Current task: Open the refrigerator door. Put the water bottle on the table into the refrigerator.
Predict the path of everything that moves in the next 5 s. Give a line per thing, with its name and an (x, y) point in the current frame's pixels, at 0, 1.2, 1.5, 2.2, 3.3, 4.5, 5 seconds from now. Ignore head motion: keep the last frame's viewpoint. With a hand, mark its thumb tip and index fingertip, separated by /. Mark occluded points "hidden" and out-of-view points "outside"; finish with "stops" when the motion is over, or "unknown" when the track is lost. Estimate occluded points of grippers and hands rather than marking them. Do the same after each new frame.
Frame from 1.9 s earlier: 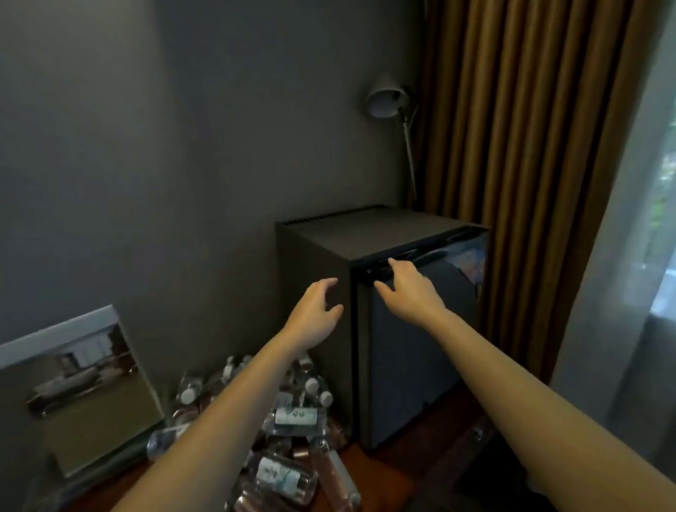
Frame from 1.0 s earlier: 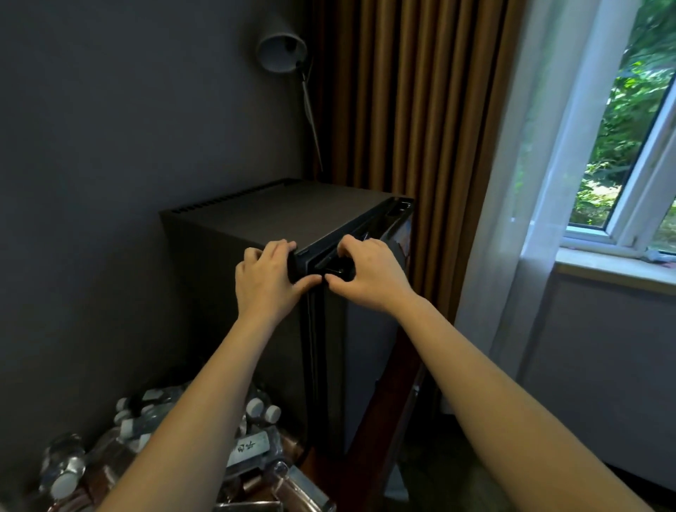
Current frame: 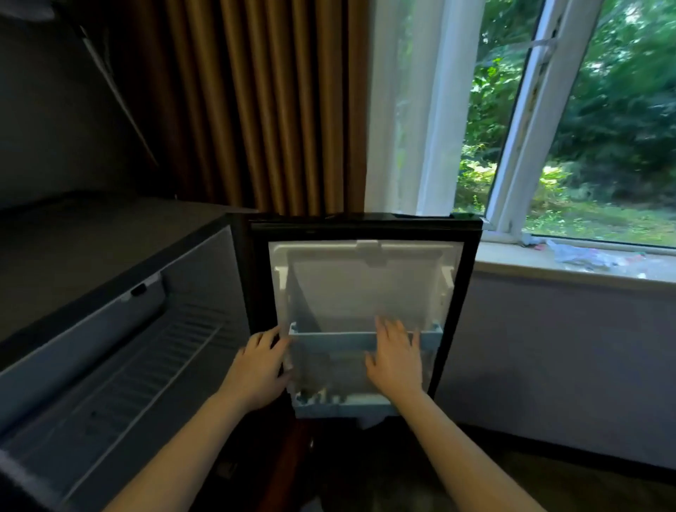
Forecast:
mini fridge door: (364, 317) (313, 313) stops
clear water bottle with white cap: outside outside outside outside (167, 462) (172, 320) (167, 297)
left hand: (297, 365)/(296, 328) outside outside outside (189, 469)/(134, 454) (156, 375)/(150, 351) (168, 358)/(168, 328)
right hand: (367, 352)/(378, 322) outside outside outside (182, 506)/(168, 464) (164, 361)/(172, 323) (161, 331)/(171, 300)

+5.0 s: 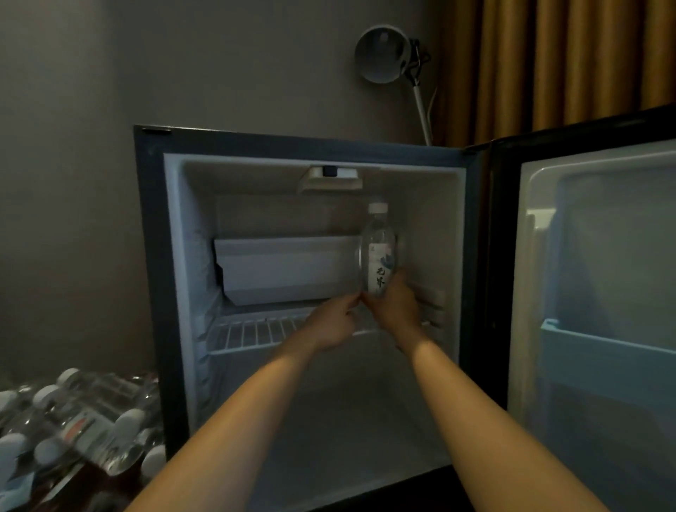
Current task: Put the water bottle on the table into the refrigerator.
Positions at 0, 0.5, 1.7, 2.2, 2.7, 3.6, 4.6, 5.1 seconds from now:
clear water bottle with white cap: hidden hidden outside outside outside (254, 449) (358, 263) (354, 258)
left hand: (348, 316)/(366, 292) (356, 321)/(373, 287) outside outside outside (257, 424)/(262, 403) (367, 283)/(358, 270) (354, 281)/(345, 279)
right hand: (359, 290)/(383, 270) (366, 286)/(403, 256) outside outside outside (247, 501)/(267, 434) (354, 294)/(361, 266) (352, 292)/(365, 279)

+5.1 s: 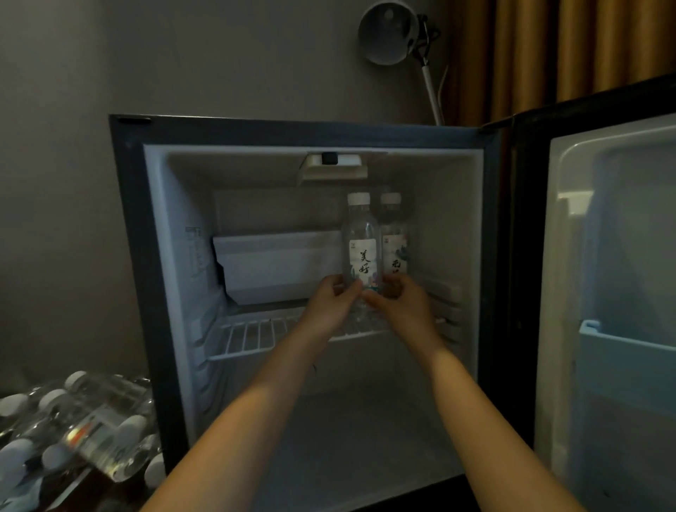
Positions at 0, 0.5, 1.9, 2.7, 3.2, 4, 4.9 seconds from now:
clear water bottle with white cap: outside outside outside outside outside outside (335, 271)
left hand: (361, 278)/(352, 276) (357, 275)/(344, 275) outside outside outside outside (351, 319)/(302, 254)
right hand: (360, 290)/(374, 275) (362, 287)/(374, 295) outside outside outside outside (341, 304)/(344, 261)

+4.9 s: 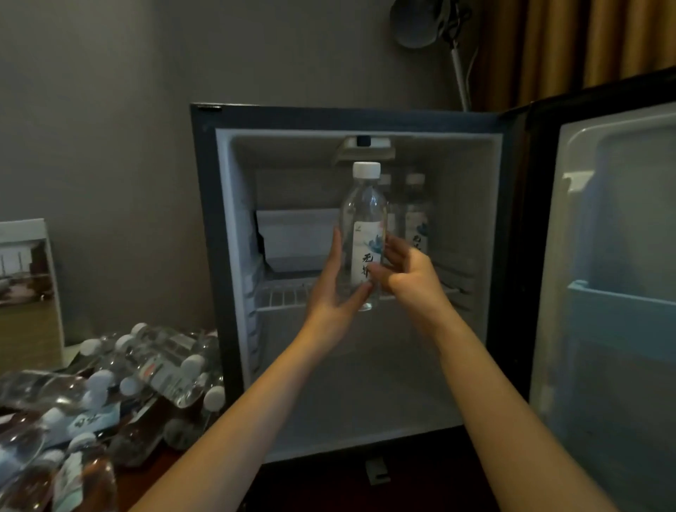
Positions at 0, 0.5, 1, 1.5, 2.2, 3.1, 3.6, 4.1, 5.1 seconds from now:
clear water bottle with white cap: (365, 236) (353, 232) (351, 229) (350, 231) (351, 225) stops
clear water bottle with white cap: outside outside outside outside outside outside outside outside (168, 422)
left hand: (377, 279)/(338, 222) (362, 264)/(335, 217) (357, 261)/(337, 253) (356, 266)/(336, 252) (243, 464)/(257, 451) outside outside outside (150, 423)/(169, 394)
right hand: (368, 267)/(372, 231) (359, 255)/(358, 232) (373, 268)/(368, 248) (374, 271)/(367, 253) (263, 394)/(254, 398) outside outside outside (170, 465)/(186, 377)

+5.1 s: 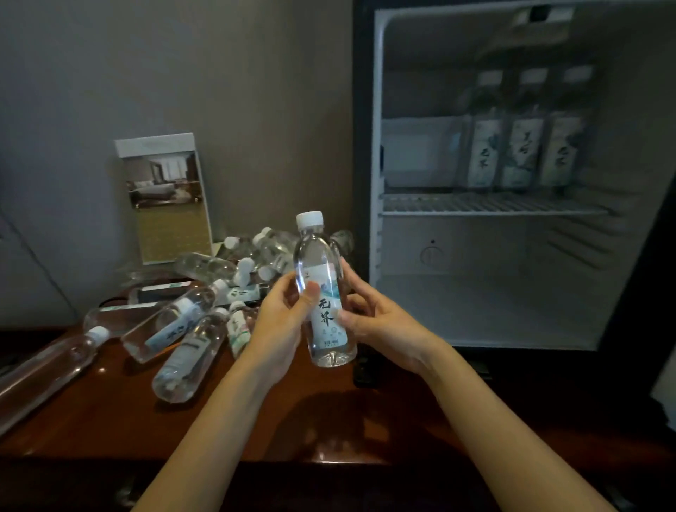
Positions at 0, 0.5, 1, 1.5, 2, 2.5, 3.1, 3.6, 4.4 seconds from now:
clear water bottle with white cap: (322, 290) (452, 212) (460, 133) (449, 138) (441, 142) (443, 140) (446, 133) stops
clear water bottle with white cap: (241, 329) (241, 329) (241, 329) (241, 329) (241, 329) (241, 329) (241, 329) (246, 341) (262, 342)
clear water bottle with white cap: (191, 357) (191, 357) (191, 357) (191, 357) (191, 357) (191, 357) (191, 357) (207, 348) (203, 350)
left hand: (317, 283)/(321, 270) (454, 212)/(450, 193) (465, 141)/(453, 117) (453, 155)/(436, 126) (442, 158)/(434, 153) (443, 169)/(446, 147) (342, 241)/(360, 239) (201, 351)/(188, 339) (249, 336)/(258, 335)
right hand: (330, 317)/(335, 258) (443, 259)/(479, 180) (455, 167)/(490, 107) (447, 171)/(453, 154) (463, 182)/(462, 162) (468, 186)/(462, 171) (363, 301)/(352, 301) (255, 343)/(241, 340) (251, 355)/(266, 332)

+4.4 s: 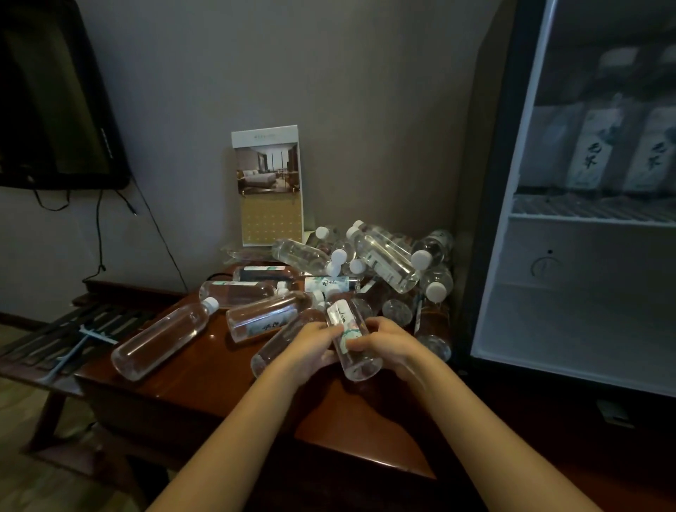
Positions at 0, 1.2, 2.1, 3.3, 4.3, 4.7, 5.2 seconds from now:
clear water bottle with white cap: (352, 336) (500, 261) (600, 118) (552, 125) (546, 127) stops
clear water bottle with white cap: (285, 343) (285, 343) (285, 343) (285, 343) (300, 329) (323, 356) (344, 349)
left hand: (343, 328)/(350, 328) (510, 282)/(483, 236) (588, 147)/(565, 116) (570, 175)/(529, 146) (326, 332)/(303, 316) (316, 328)/(310, 333) (350, 335)/(354, 346)
right hand: (346, 348)/(358, 327) (486, 304)/(496, 249) (581, 161)/(593, 120) (559, 178)/(554, 166) (382, 346)/(375, 349) (348, 344)/(346, 351) (356, 364)/(352, 323)

